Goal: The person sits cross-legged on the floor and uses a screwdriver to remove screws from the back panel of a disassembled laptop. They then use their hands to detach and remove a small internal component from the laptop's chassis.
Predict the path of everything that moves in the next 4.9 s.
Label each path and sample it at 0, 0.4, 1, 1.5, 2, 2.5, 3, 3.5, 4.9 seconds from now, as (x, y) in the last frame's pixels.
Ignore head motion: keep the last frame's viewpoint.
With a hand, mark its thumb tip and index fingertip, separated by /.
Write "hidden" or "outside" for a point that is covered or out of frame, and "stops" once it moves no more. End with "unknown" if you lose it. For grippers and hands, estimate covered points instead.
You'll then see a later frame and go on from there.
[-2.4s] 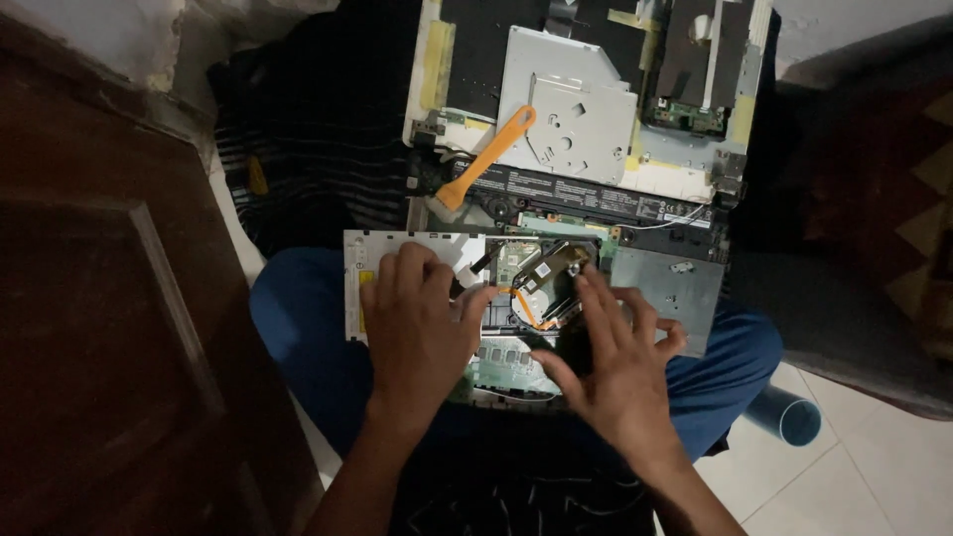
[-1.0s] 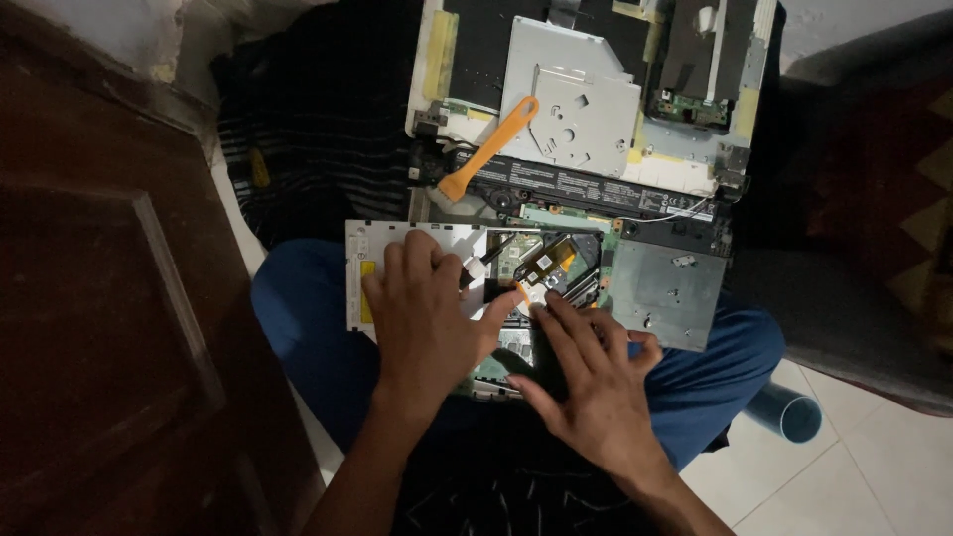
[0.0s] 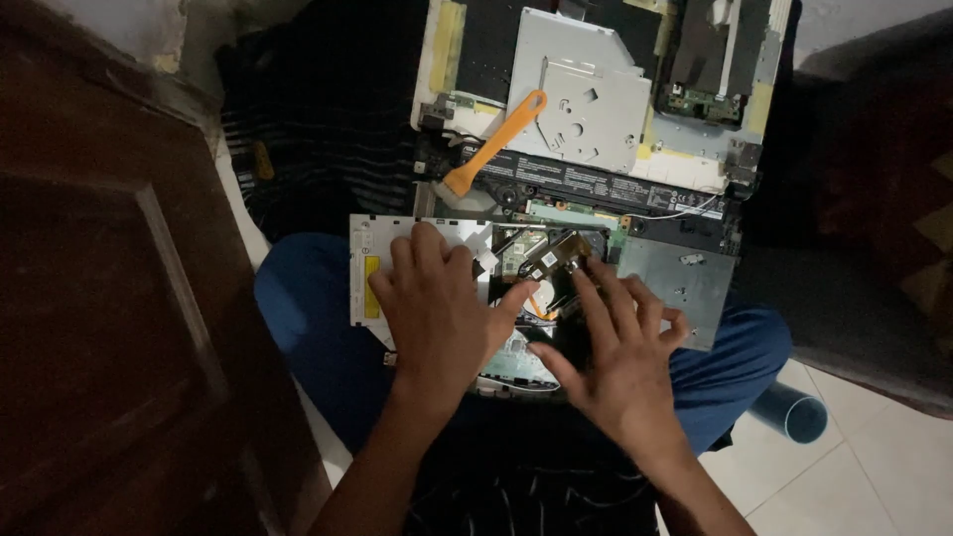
right hand: (531, 353)/(573, 277) (519, 367)/(543, 297) (510, 364)/(540, 294) (508, 369)/(540, 295) (511, 363)/(539, 293) (533, 350)/(579, 276) (525, 364)/(556, 290) (524, 366)/(553, 291) (527, 374)/(556, 293)

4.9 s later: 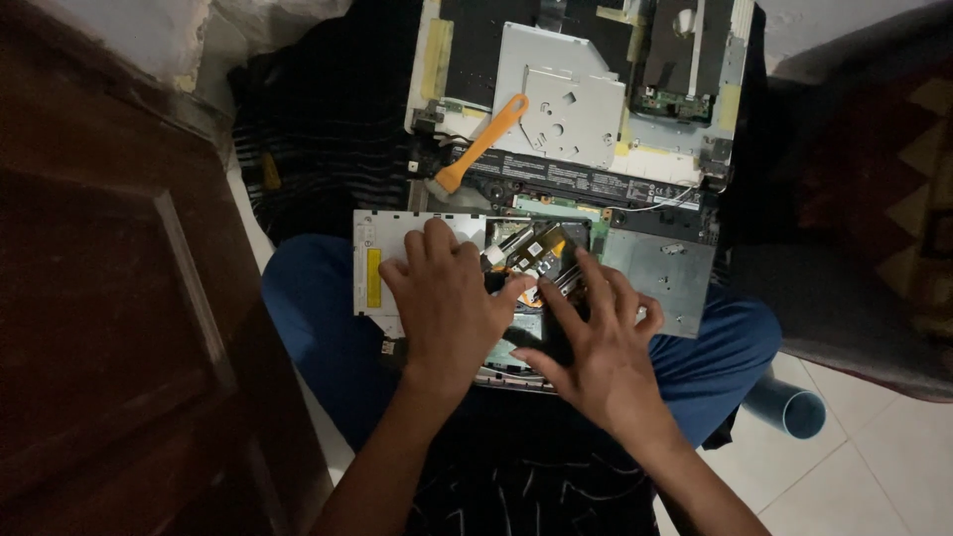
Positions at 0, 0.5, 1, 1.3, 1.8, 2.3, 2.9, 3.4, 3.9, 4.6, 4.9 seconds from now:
right hand: (515, 355)/(541, 278) (521, 341)/(556, 262) (522, 343)/(551, 271) (517, 345)/(544, 273) (524, 341)/(551, 267) (522, 342)/(553, 269) (533, 325)/(567, 254) (533, 326)/(565, 257) (536, 319)/(575, 248) (527, 334)/(551, 265) (530, 331)/(557, 259)

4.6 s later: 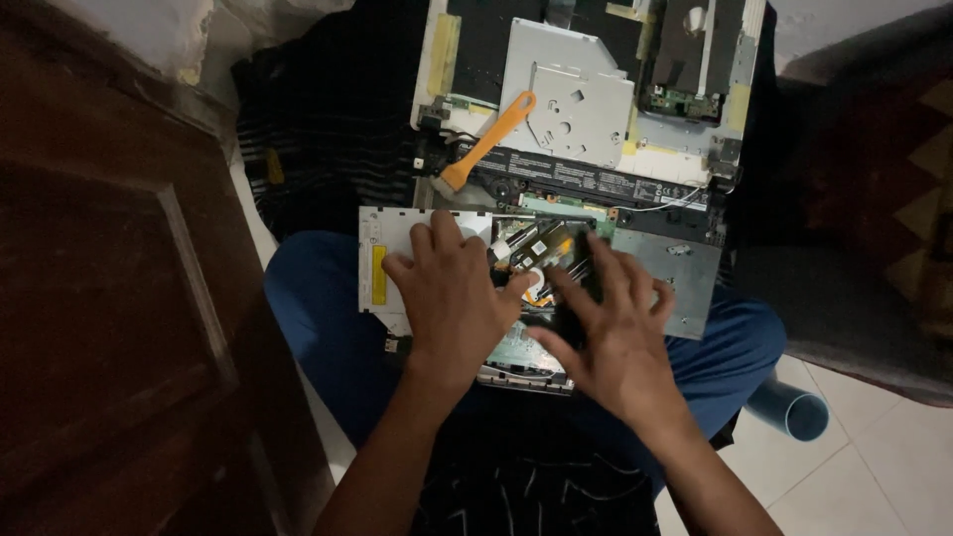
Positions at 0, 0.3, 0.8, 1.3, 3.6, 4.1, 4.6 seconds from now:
left hand: (537, 274)/(475, 262) (536, 275)/(474, 262) (539, 273)/(474, 265) (539, 274)/(473, 260) (692, 484)/(709, 456) outside (526, 323)/(526, 294)
right hand: (530, 333)/(556, 264) (534, 331)/(562, 258) (529, 340)/(548, 273) (553, 349)/(584, 282) (691, 397)/(692, 394) (690, 392)/(694, 390) (714, 402)/(718, 395)

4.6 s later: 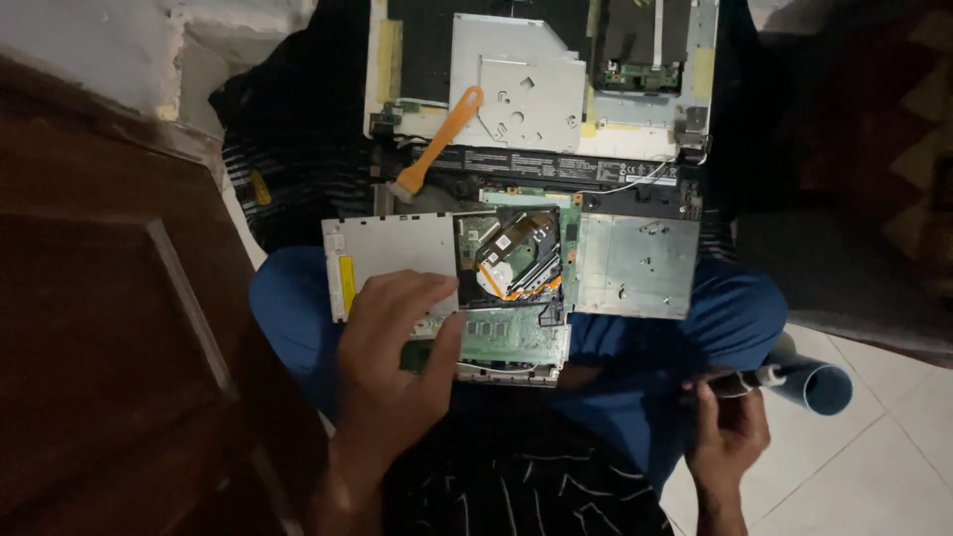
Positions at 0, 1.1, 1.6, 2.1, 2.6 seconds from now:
black and white screwdriver: (749, 380) (686, 430) (695, 412) stops
left hand: (459, 318)/(455, 289) (558, 372)/(561, 353) (546, 329)/(540, 251) (565, 336)/(545, 274) (552, 319)/(534, 280)
right hand: (708, 382)/(712, 374) (749, 412)/(707, 406) (738, 382)/(705, 386) stops

